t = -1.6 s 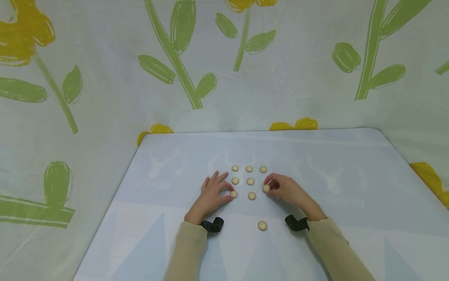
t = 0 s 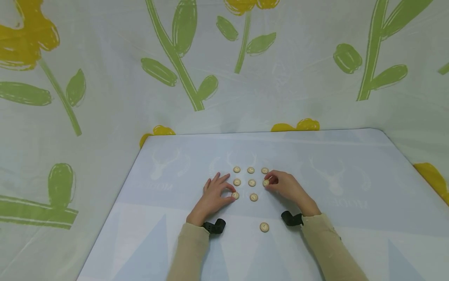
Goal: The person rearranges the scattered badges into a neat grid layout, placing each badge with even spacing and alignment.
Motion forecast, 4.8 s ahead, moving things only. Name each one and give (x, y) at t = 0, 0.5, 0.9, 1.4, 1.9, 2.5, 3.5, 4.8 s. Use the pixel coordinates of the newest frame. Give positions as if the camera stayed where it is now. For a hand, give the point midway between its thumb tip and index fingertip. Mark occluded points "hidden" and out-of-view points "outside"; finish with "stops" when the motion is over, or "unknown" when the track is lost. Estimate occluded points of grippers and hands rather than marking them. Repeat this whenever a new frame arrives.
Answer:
right hand: (265, 185) (265, 186) (266, 186) (266, 185) (266, 185) (266, 185) (268, 181) (262, 206)

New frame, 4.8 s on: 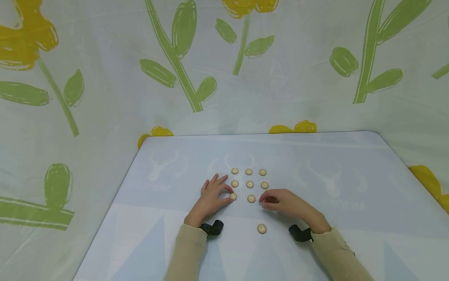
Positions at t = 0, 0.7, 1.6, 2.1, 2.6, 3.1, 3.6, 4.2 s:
round cream badge: (262, 229) (262, 229) (262, 229) (261, 228) (262, 226) (262, 226) (262, 222) (264, 206)
right hand: (260, 207) (261, 216) (260, 226) (261, 229) (261, 227) (260, 228) (261, 225) (263, 210)

